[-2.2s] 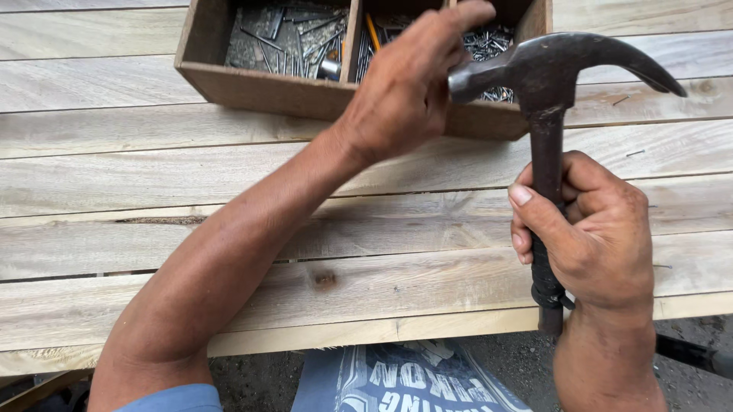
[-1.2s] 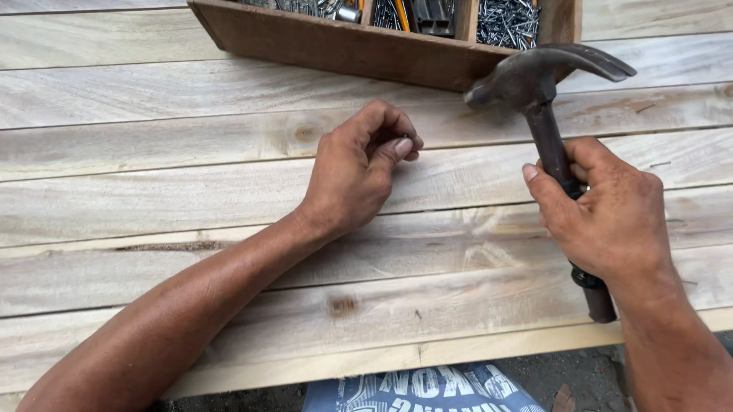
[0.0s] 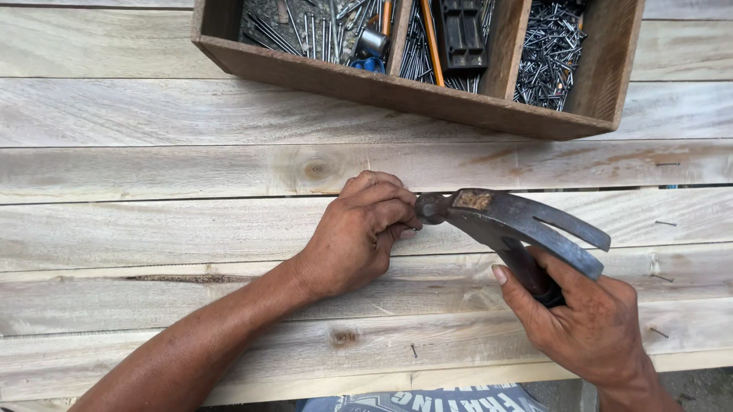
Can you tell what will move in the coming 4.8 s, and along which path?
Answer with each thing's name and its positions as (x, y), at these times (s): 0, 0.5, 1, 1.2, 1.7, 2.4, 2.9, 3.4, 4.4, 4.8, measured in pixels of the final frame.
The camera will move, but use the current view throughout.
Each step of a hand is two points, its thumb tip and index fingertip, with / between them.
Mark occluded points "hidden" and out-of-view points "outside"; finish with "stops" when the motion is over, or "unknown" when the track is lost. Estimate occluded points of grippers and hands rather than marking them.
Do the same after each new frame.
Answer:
claw hammer: (515, 252) (516, 254) (520, 263) (545, 281) (510, 260) (477, 237) (494, 176) (476, 162) (509, 236) (524, 258)
left hand: (401, 229)/(413, 227) (397, 220)/(406, 219) (393, 211)/(409, 213) (392, 210)/(409, 213) (396, 209)/(407, 213) (522, 53)/(518, 65) outside/(544, 12) outside (399, 260)/(406, 265) (402, 254)/(408, 256)
right hand: (502, 281)/(525, 250) (507, 291)/(527, 249) (511, 292)/(518, 263) (525, 297)/(536, 268) (513, 289)/(517, 272) (480, 267)/(491, 246) (502, 209)/(514, 195) (483, 210)/(497, 197) (508, 272)/(527, 243) (518, 296)/(541, 262)

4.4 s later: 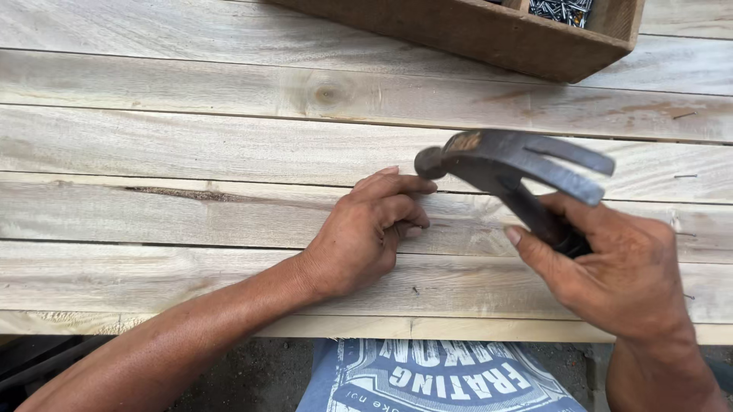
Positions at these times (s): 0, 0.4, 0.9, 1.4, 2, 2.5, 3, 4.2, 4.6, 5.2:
claw hammer: (521, 200) (536, 227) (558, 267) (607, 284) (531, 269) (509, 215) (510, 204) (489, 163) (501, 156) (513, 151)
wooden three-compartment nail box: (464, 23) (464, 23) (464, 23) (464, 23) (464, 23) (464, 23) outside (191, 53) stops
left hand: (406, 222)/(413, 227) (409, 217)/(416, 220) (411, 215)/(416, 220) (415, 212)/(417, 220) (409, 212)/(416, 217) (445, 94)/(455, 84) (446, 44)/(406, 15) (337, 30)/(344, 38) (363, 21)/(362, 22) (373, 36)/(359, 36)
right hand: (520, 237)/(540, 209) (530, 266)/(554, 232) (540, 297)/(557, 268) (577, 303)/(582, 278) (525, 312)/(528, 291) (522, 244)/(526, 219) (509, 226)/(513, 202) (472, 209)/(487, 207) (478, 198)/(487, 198) (490, 196)/(497, 196)

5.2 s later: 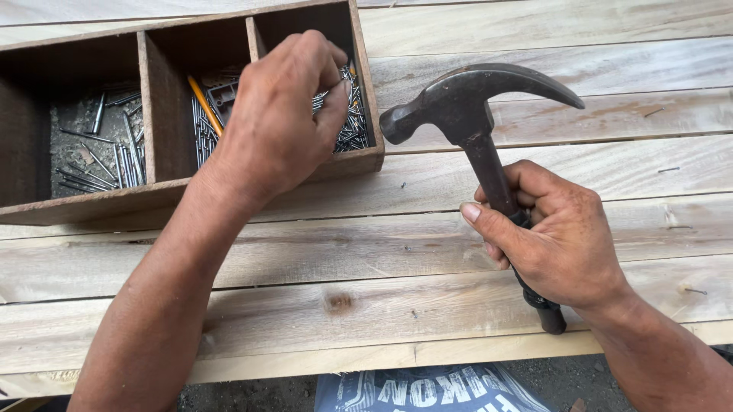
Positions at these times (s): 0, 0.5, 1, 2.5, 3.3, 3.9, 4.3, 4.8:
claw hammer: (486, 166) (487, 165) (491, 159) (500, 170) (478, 175) (536, 148) (483, 159) (472, 126)
left hand: (340, 79)/(327, 81) (315, 27)/outside (388, 125)/(416, 103) (394, 156)/(402, 146) (389, 154)/(402, 150) (396, 149)/(402, 150) (396, 147)/(405, 140) (372, 128)/(381, 113)
right hand: (471, 212)/(479, 211) (470, 207)/(478, 206) (475, 202)/(479, 199) (501, 202)/(517, 169) (495, 209)/(499, 184) (511, 182)/(521, 158) (491, 193)/(504, 175) (473, 163)/(491, 148)

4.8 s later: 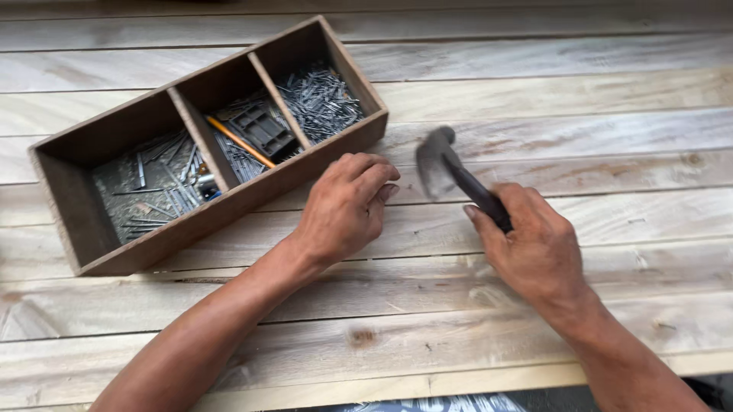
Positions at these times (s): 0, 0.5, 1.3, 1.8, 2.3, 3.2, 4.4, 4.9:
claw hammer: (467, 183) (462, 187) (443, 210) (448, 215) (375, 266) (288, 341) (328, 391) outside
wooden three-compartment nail box: (212, 154) (216, 143) (216, 182) stops
small steel nail: hidden hidden hidden hidden (265, 253) (182, 318) hidden (209, 354)
left hand: (383, 183)/(391, 171) (323, 60)/(325, 49) (337, 78)/(342, 83) (340, 137)/(327, 155) (268, 248)/(251, 248) (182, 320)/(189, 317) (187, 368)/(193, 349) (191, 362)/(201, 350)
right hand: (469, 214)/(484, 202) (458, 218)/(477, 208) (440, 243)/(455, 233) (444, 245)/(456, 239) (381, 304)/(391, 290) (281, 387)/(304, 356) (310, 391)/(320, 358) outside/(326, 396)

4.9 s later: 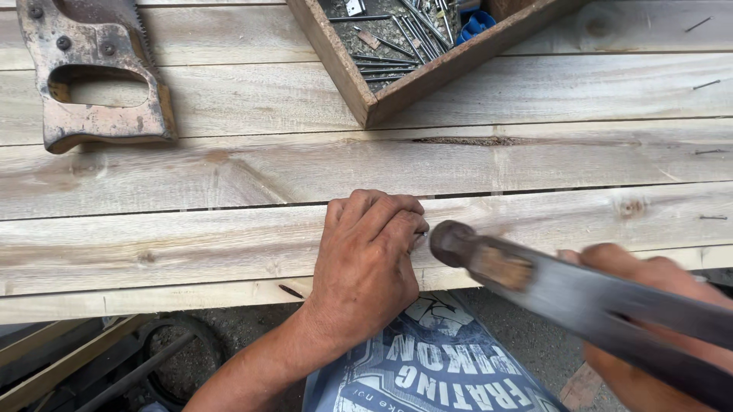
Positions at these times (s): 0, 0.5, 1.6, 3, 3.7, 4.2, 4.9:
claw hammer: (607, 320) (550, 267) (534, 248) (650, 284) (490, 245) (498, 213) (487, 141)
wooden three-compartment nail box: (429, 34) (429, 34) (429, 34) (429, 34) (429, 34) (429, 34) (382, 19)
left hand: (400, 243)/(418, 228) (399, 233)/(418, 222) (379, 232)/(394, 179) (377, 228)/(396, 179) (386, 230)/(399, 187) (427, 85)/(422, 34) (275, 150)/(229, 114)
right hand: (563, 297)/(563, 276) (571, 290)/(572, 258) (550, 263)/(557, 232) (586, 259)/(593, 236) (501, 261)/(496, 223) (513, 215)/(501, 194) (478, 147)/(533, 46)

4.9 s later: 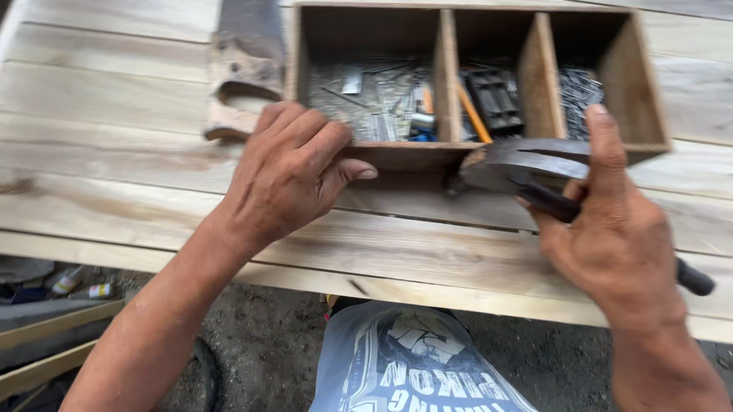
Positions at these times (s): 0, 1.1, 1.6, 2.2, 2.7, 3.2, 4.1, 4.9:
claw hammer: (543, 195) (321, 144) (430, 168) (437, 185) (427, 183) (338, 165) (251, 188) (335, 256)
wooden three-compartment nail box: (470, 92) (275, 35) stops
small steel nail: hidden hidden hidden hidden hidden hidden (212, 206) (236, 230)
left hand: (371, 172)/(344, 140) (152, 3)/outside (416, 42)/(417, 51) unknown
right hand: (532, 200)/(590, 125) (346, 142)/(334, 73) (422, 164)/(430, 156) (432, 177)/(442, 157) (421, 183)/(437, 162) (303, 182)/(319, 183) (228, 207)/(244, 213) (324, 260)/(341, 237)

